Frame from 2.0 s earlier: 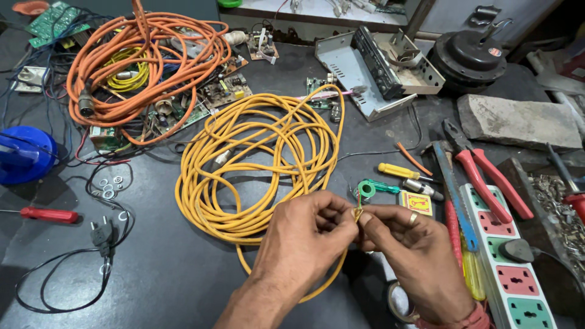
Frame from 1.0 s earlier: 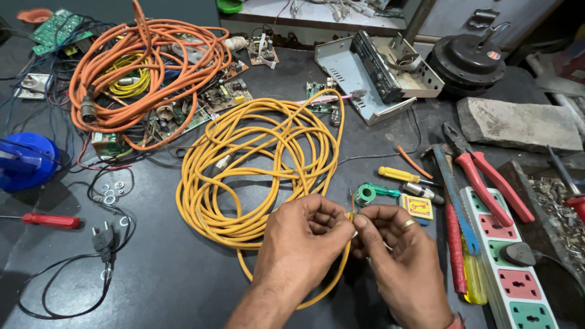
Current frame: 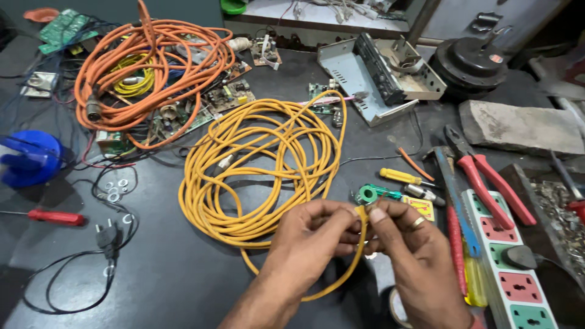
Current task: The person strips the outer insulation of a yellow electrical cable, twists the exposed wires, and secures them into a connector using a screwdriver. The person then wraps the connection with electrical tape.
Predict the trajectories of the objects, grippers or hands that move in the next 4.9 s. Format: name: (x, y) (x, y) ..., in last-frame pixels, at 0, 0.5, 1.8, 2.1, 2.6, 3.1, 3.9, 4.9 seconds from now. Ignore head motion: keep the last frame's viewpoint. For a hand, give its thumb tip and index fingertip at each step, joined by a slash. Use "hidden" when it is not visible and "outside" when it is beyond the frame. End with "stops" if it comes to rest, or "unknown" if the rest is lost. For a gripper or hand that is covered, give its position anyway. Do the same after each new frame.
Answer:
silver connector housing with grey rubber boot: (430, 196) (430, 196) (430, 196) (430, 196) (430, 196) (430, 196) (430, 196) (369, 217)
metal connector plug with black insert: (411, 189) (411, 189) (411, 189) (411, 189) (411, 189) (411, 189) (411, 189) (358, 229)
left hand: (350, 213)/(355, 217) (347, 204)/(357, 217) (339, 206)/(349, 220) (332, 204)/(336, 215) (324, 202)/(330, 216) (345, 211)/(352, 217) (331, 213)/(316, 193) (324, 222)/(316, 190)
right hand: (379, 220)/(370, 211) (370, 222)/(365, 211) (362, 221)/(360, 215) (354, 235)/(355, 227) (347, 246)/(346, 239) (384, 212)/(367, 211) (439, 198)/(438, 181) (363, 234)/(368, 211)

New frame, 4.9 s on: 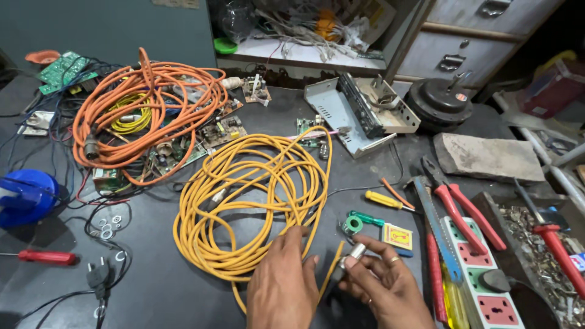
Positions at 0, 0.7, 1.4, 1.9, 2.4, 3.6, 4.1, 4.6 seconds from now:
silver connector housing with grey rubber boot: (356, 251) (334, 252) (333, 253) (331, 256) (332, 257) (330, 251) (326, 252) (319, 246)
left hand: (313, 258)/(305, 226) (331, 248)/(336, 247) (326, 239)/(323, 253) (326, 241)/(320, 254) (329, 241)/(318, 256) (335, 242)/(327, 240) (337, 246)/(332, 236) (315, 231)/(316, 235)
right hand: (351, 267)/(355, 244) (359, 266)/(345, 267) (357, 273)/(352, 257) (351, 272)/(346, 257) (349, 271)/(340, 264) (351, 272)/(340, 262) (349, 272)/(339, 270) (362, 272)/(346, 268)

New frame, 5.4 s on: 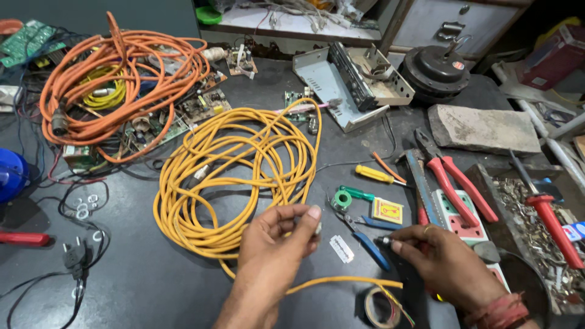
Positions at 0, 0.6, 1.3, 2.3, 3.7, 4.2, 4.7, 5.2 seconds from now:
silver connector housing with grey rubber boot: (316, 228) (333, 239) (344, 239) (372, 220) (383, 217) (379, 217) (377, 215) (370, 218)
left hand: (314, 216)/(311, 215) (334, 226)/(321, 227) (339, 228)/(327, 235) (364, 291)/(361, 278) (324, 215)/(317, 208) (326, 214)/(319, 213) (331, 215)/(322, 214) (334, 218)/(327, 218)
right hand: (391, 246)/(392, 243) (384, 241)/(390, 229) (352, 251)/(348, 225) (390, 224)/(379, 213) (403, 209)/(387, 207) (398, 208)/(382, 207) (396, 210)/(382, 209) (389, 213)/(373, 210)

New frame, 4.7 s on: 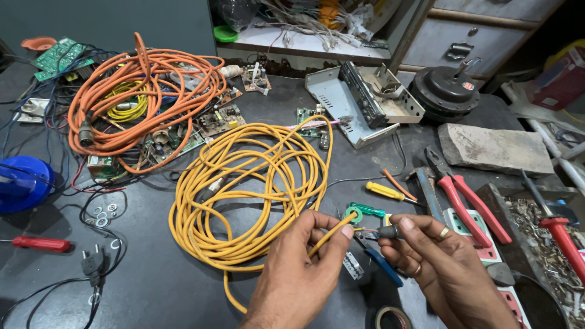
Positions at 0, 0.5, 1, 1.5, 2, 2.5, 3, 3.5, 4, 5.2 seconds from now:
silver connector housing with grey rubber boot: (391, 232) (385, 235) (380, 234) (374, 237) (372, 241) (373, 241) (384, 241) (368, 254) (364, 259) (379, 239)
left hand: (348, 231)/(337, 229) (351, 234)/(343, 234) (351, 237)/(342, 239) (349, 241)/(338, 234) (348, 242)/(338, 233) (350, 243)/(341, 235) (350, 239)/(345, 244) (330, 241)/(341, 258) (326, 242)/(341, 255) (352, 236)/(356, 240)
right hand: (411, 228)/(397, 226) (404, 231)/(388, 227) (400, 229)/(385, 227) (398, 236)/(386, 226) (387, 248)/(375, 233) (392, 245)/(376, 239) (384, 248)/(377, 233) (349, 262)/(355, 236) (346, 266)/(353, 240) (387, 243)/(364, 230)

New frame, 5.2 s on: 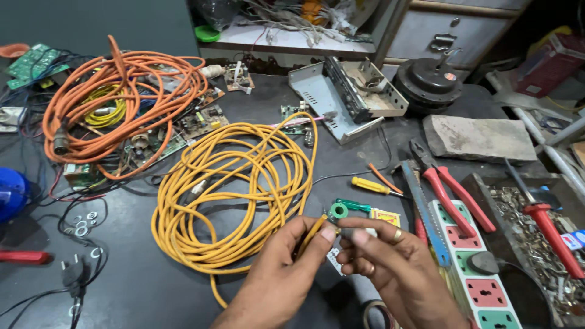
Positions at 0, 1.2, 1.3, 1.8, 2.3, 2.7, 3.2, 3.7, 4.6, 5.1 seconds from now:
silver connector housing with grey rubber boot: (358, 235) (352, 234) (355, 234) (352, 238) (346, 238) (346, 239) (353, 238) (350, 242) (358, 237) (357, 237)
left hand: (330, 234)/(336, 237) (326, 240)/(327, 230) (328, 240)/(329, 230) (329, 234)/(325, 229) (324, 236)/(315, 229) (321, 232)/(314, 230) (323, 240)/(320, 234) (322, 248)/(328, 237) (333, 246)/(336, 235) (330, 245)/(331, 232)
right hand: (365, 238)/(344, 227) (368, 233)/(351, 233) (371, 233)/(353, 231) (369, 235)/(351, 234) (357, 243)/(348, 236) (344, 253)/(347, 231) (357, 242)/(346, 235) (361, 242)/(348, 247) (360, 245)/(347, 234) (362, 243)/(349, 240)

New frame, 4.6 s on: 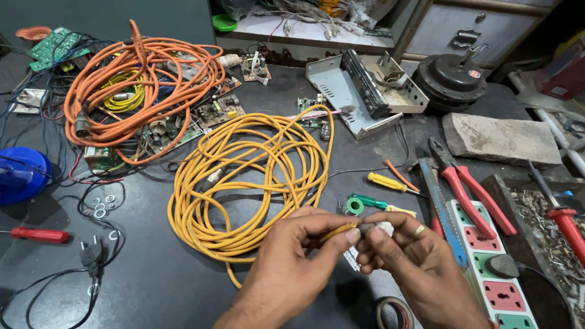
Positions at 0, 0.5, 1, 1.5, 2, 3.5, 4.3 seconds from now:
silver connector housing with grey rubber boot: (377, 229) (375, 230) (371, 230) (360, 225) (358, 229) (362, 242) (359, 277)
left hand: (354, 236)/(356, 226) (350, 235)/(352, 222) (347, 239)/(349, 221) (340, 231)/(356, 226) (340, 228)/(352, 227) (333, 215)/(347, 225) (336, 222)/(340, 236)
right hand: (378, 237)/(365, 226) (381, 235)/(366, 233) (377, 235)/(361, 234) (363, 247)/(366, 207) (377, 238)/(379, 221) (354, 254)/(351, 228) (333, 266)/(337, 270)

